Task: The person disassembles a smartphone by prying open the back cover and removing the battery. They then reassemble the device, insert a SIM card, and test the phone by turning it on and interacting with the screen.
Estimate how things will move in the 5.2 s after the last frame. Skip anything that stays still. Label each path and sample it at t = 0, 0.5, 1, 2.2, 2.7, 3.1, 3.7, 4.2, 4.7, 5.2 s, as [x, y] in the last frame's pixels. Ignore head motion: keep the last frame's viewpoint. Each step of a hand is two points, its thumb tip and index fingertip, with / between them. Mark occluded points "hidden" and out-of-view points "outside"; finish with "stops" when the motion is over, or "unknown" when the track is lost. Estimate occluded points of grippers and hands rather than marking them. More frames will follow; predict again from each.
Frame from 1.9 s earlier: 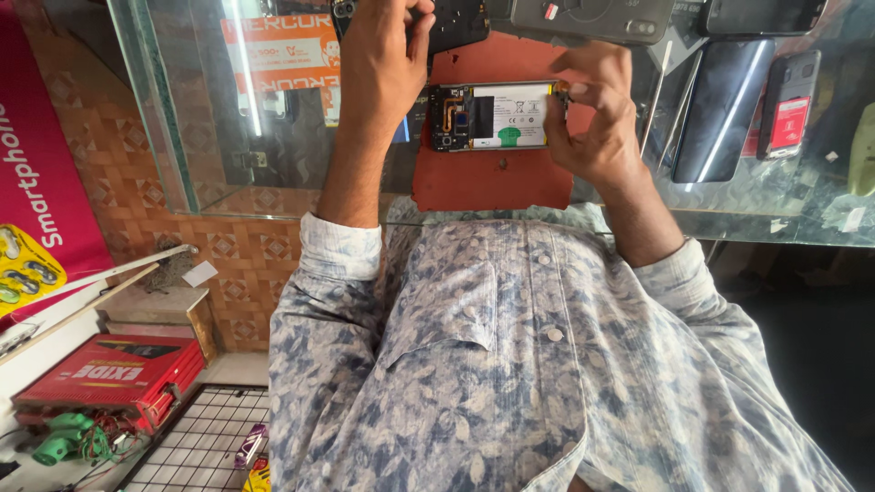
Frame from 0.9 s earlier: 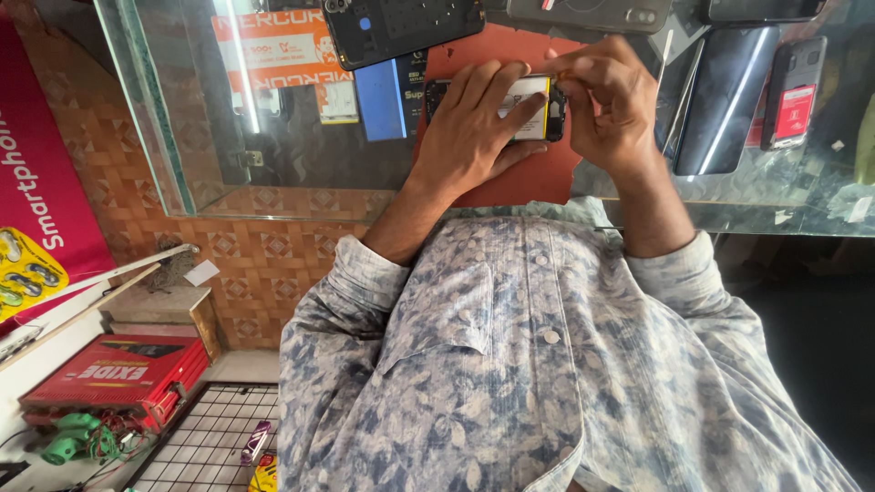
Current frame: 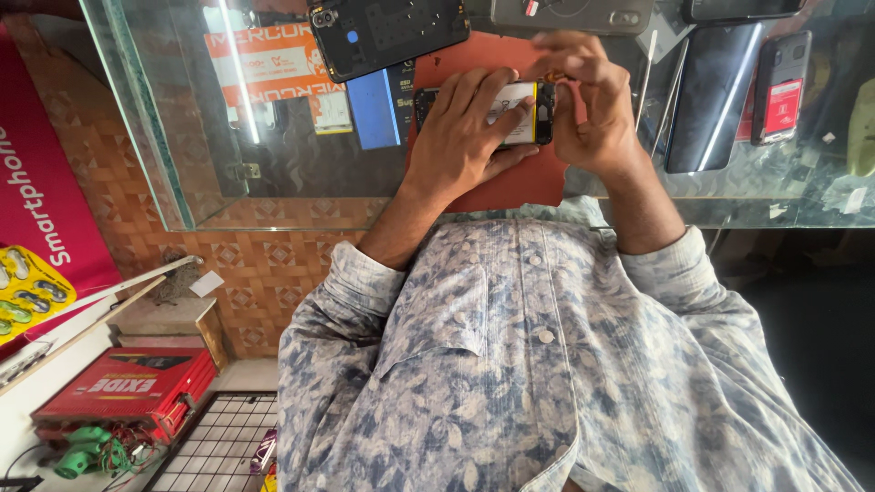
orange precision screwdriver: [558, 77] [570, 62] [627, 59] [596, 70] [570, 81] [579, 72] [592, 59] [545, 137] [590, 125] [613, 112]
left hand: [533, 150]/[523, 103] [536, 152]/[522, 105] [536, 95]/[532, 91] [534, 161]/[520, 97] [534, 155]/[522, 99] [535, 153]/[521, 96] [531, 150]/[542, 96] [527, 143]/[533, 103] [554, 83]/[549, 77] [556, 64]/[549, 56]
right hand: [552, 81]/[580, 48] [553, 74]/[597, 36] [603, 71]/[687, 26] [577, 82]/[630, 60] [561, 82]/[588, 70] [562, 82]/[603, 56] [569, 80]/[603, 42] [561, 121]/[553, 95] [599, 128]/[583, 111] [608, 110]/[617, 95]

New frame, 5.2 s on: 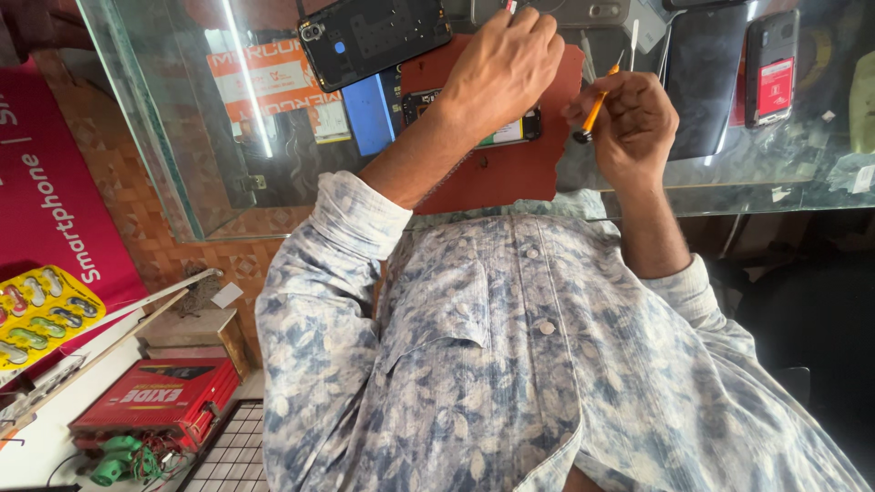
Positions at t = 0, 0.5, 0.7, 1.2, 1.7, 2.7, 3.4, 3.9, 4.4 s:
orange precision screwdriver: [597, 104] [595, 95] [605, 97] [616, 81] [616, 70] [622, 106] [599, 99] stops
left hand: [539, 59]/[532, 51] [531, 65]/[523, 55] [528, 72]/[523, 63] [535, 77]/[527, 73] [535, 79]/[528, 75] [538, 70]/[530, 72] [486, 35]/[475, 27] [448, 133]/[431, 75] [472, 168]/[424, 61]
right hand: [593, 101]/[601, 86] [593, 97]/[596, 80] [602, 101]/[603, 83] [607, 82]/[595, 74] [601, 72]/[587, 66] [601, 132]/[590, 97] [574, 141]/[587, 94] [557, 142]/[571, 102] [520, 134]/[499, 105]

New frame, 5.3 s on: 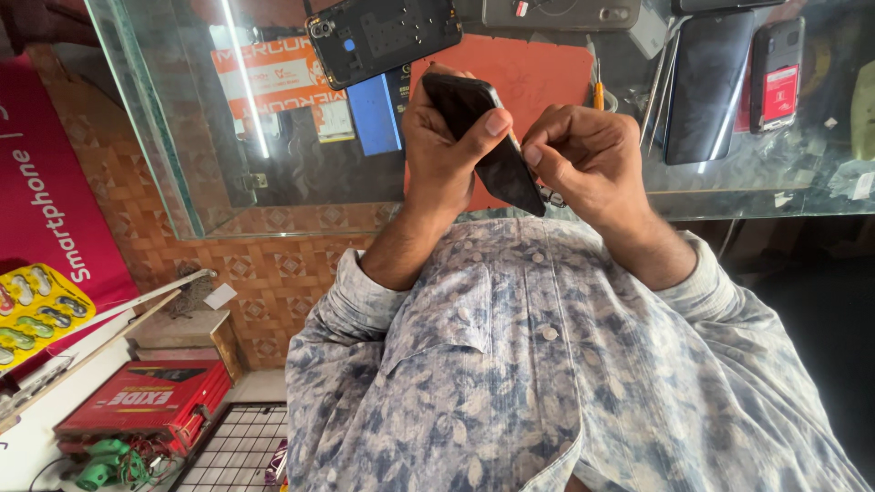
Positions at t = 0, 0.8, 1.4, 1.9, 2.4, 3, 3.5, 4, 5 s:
opened smartphone with exposed battery: [484, 142] [480, 123] [508, 113] [505, 103] [466, 136] [446, 183] [443, 202] [444, 222] [452, 192]
small black phone speaker module: [551, 195] [551, 195] [551, 195] [551, 195] hidden hidden hidden hidden [575, 163]
left hand: [503, 117]/[472, 97] [485, 87]/[475, 64] [385, 98]/[471, 58] [385, 99]/[461, 45] [503, 176]/[421, 60] [450, 260]/[377, 127] [435, 298]/[362, 156] [436, 323]/[362, 182] [472, 280]/[409, 163]
right hand: [532, 147]/[534, 158] [553, 139]/[528, 139] [545, 181]/[517, 137] [586, 136]/[529, 132] [507, 190]/[537, 111] [585, 185]/[578, 149] [569, 193]/[571, 171] [552, 187]/[559, 168] [583, 169]/[565, 146]

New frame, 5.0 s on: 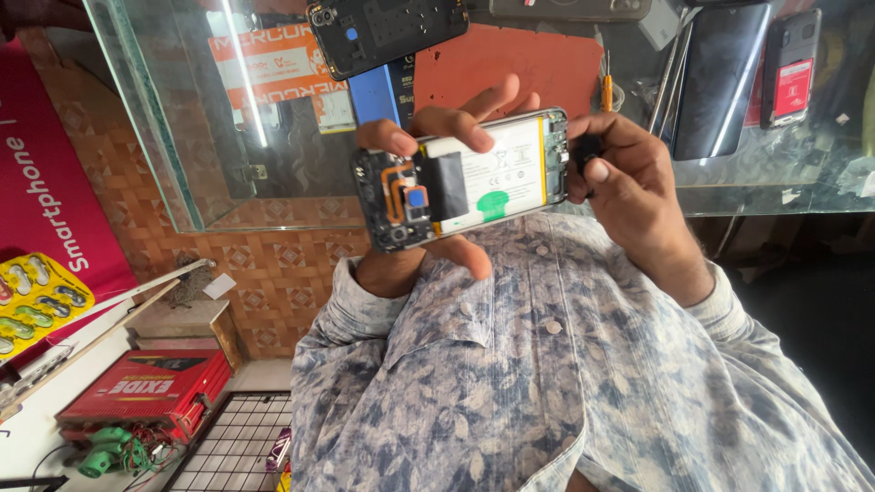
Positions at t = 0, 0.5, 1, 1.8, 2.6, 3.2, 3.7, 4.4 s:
opened smartphone with exposed battery: [461, 180] [567, 185] [541, 174] [528, 173] [532, 174] [547, 172] [554, 165] [540, 123]
small black phone speaker module: [585, 153] [671, 133] [634, 107] [611, 128] [583, 129] [590, 130] [587, 148] hidden
left hand: [480, 269]/[420, 148] [511, 205]/[536, 147] [546, 128]/[570, 102] [538, 126]/[567, 94] [542, 120]/[559, 99] [551, 136]/[562, 112] [570, 157]/[570, 128] [494, 115]/[461, 60]
right hand: [593, 159]/[574, 136] [641, 137]/[641, 127] [625, 125]/[613, 86] [585, 141]/[582, 133] [580, 151]/[561, 130] [588, 146]/[608, 109] [597, 165]/[609, 155] [593, 140]/[614, 125]

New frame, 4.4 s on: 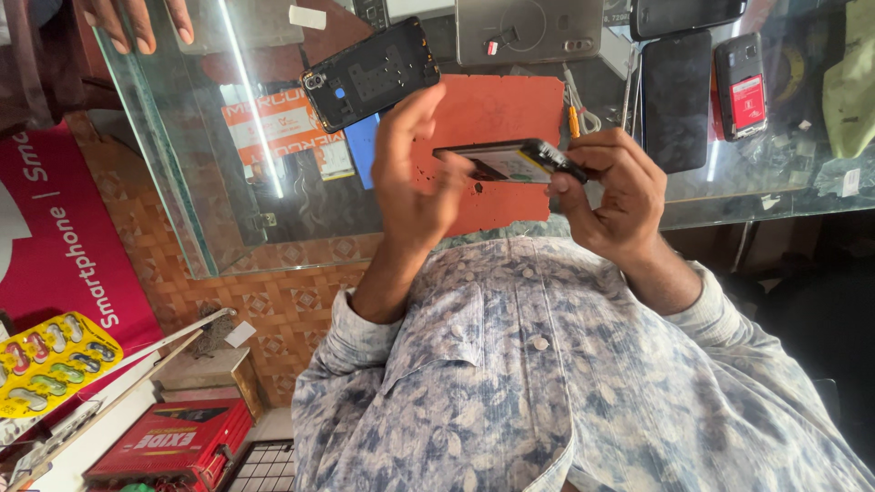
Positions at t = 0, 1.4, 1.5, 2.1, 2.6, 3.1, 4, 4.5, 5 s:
opened smartphone with exposed battery: [506, 161] [477, 136] [485, 136] [472, 130] [476, 133] [477, 131] [455, 156] [461, 140] [440, 142]
black SIM tray: [507, 36] hidden hidden hidden hidden hidden hidden [535, 94] [495, 138]
left hand: [461, 159]/[429, 115] [512, 228]/[487, 148] [509, 226]/[489, 151] [511, 219]/[483, 148] [510, 216]/[487, 150] [508, 217]/[479, 145] [461, 228]/[431, 163] [449, 209]/[425, 137] [460, 197]/[425, 136]
right hand: [554, 172]/[572, 158] [517, 230]/[516, 177] [507, 231]/[502, 171] [527, 219]/[519, 173] [531, 209]/[530, 142] [550, 194]/[560, 124] [502, 55]/[503, 48] [546, 80]/[550, 68] [518, 124]/[515, 119]

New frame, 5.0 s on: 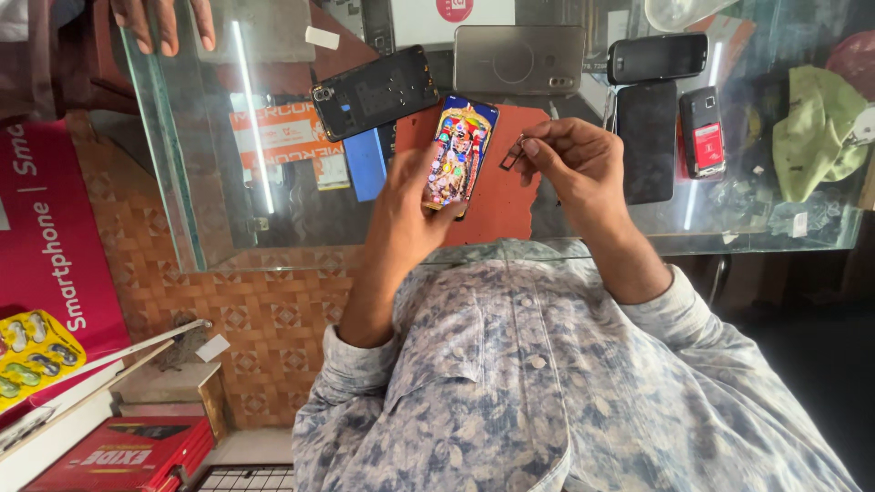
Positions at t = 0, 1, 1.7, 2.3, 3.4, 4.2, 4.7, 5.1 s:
opened smartphone with exposed battery: [458, 154] [490, 148] stops
black SIM tray: [514, 153] [533, 147] [547, 179] [543, 211] [527, 200] [533, 196] [536, 194] [519, 189]
red and white SIM card: hidden [572, 150] [578, 186] [561, 210] [556, 199] [548, 190] [545, 189] [538, 185]
left hand: [469, 209]/[441, 149] [519, 159]/[523, 128] [528, 196]/[535, 162] [525, 224]/[529, 194] [510, 216]/[505, 195] [522, 208]/[525, 190] [520, 202]/[522, 186] [508, 194]/[507, 188]
right hand: [532, 144]/[528, 139] [583, 146]/[581, 139] [587, 191]/[585, 180] [572, 216]/[573, 192] [570, 205]/[567, 198] [555, 196]/[556, 186] [547, 189]/[551, 171] [545, 191]/[555, 158]

